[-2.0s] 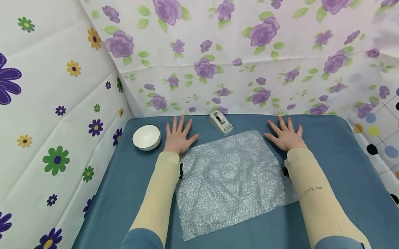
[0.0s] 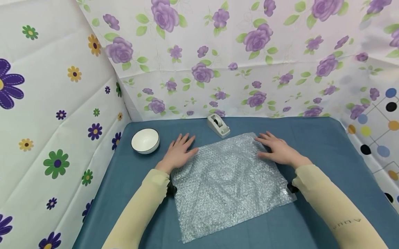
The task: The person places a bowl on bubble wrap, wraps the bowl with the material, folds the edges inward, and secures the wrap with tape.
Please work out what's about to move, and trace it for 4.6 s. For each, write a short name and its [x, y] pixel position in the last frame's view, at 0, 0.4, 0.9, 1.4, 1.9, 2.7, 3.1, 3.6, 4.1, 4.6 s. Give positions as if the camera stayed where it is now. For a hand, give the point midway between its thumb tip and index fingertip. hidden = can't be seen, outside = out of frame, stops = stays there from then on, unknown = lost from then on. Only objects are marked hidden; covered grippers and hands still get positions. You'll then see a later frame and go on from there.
left hand: [194, 142] [199, 152] [199, 163] [198, 165] unknown
right hand: [252, 146] [245, 158] [242, 166] unknown

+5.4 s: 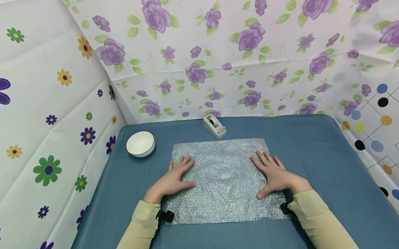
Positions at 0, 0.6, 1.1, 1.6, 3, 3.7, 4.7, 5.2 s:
left hand: [193, 170] [162, 150] [123, 146] [129, 150] [135, 150] stops

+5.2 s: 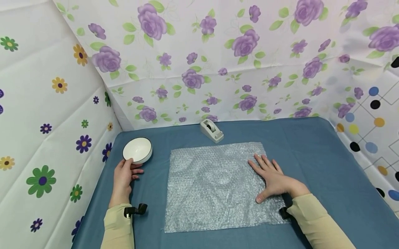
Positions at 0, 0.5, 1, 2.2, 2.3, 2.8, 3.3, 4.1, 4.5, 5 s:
white bowl with dark rim: [137, 151] [138, 150] [144, 149] [152, 147] [152, 147] [162, 148] [170, 151] [185, 156] [190, 158] [195, 161]
left hand: [132, 157] [133, 156] [136, 154] [143, 151] [143, 151] [153, 151] [159, 153] [170, 155] [176, 156] [183, 159]

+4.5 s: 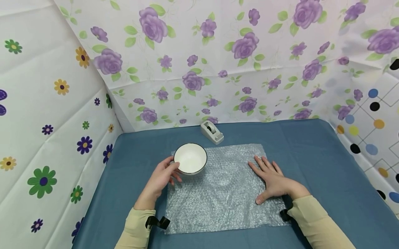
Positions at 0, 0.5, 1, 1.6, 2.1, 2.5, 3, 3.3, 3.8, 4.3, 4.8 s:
white bowl with dark rim: [190, 159] [196, 162] [204, 167] [213, 171] [226, 175] stops
left hand: [176, 157] [183, 160] [190, 164] [199, 166] [211, 170] [211, 170] [210, 170] [210, 170] [209, 169] [200, 164] [203, 182]

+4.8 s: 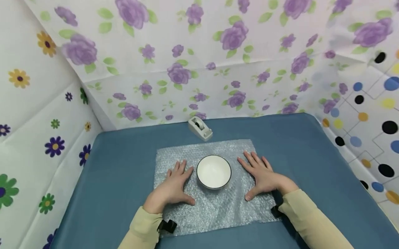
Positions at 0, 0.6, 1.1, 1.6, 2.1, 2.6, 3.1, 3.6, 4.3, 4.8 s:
right hand: [237, 175] [239, 176] [239, 176] [240, 176] [238, 171] [244, 161] [251, 142] [249, 141] [246, 143] [247, 144]

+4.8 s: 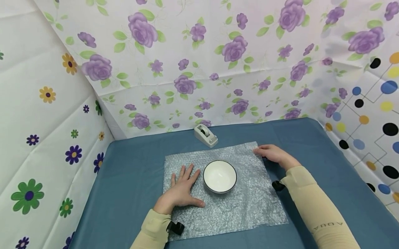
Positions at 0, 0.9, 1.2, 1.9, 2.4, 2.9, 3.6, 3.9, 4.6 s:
right hand: [251, 148] [251, 148] [252, 148] [254, 151] [254, 151] [252, 150] [251, 150] [250, 150] [247, 158]

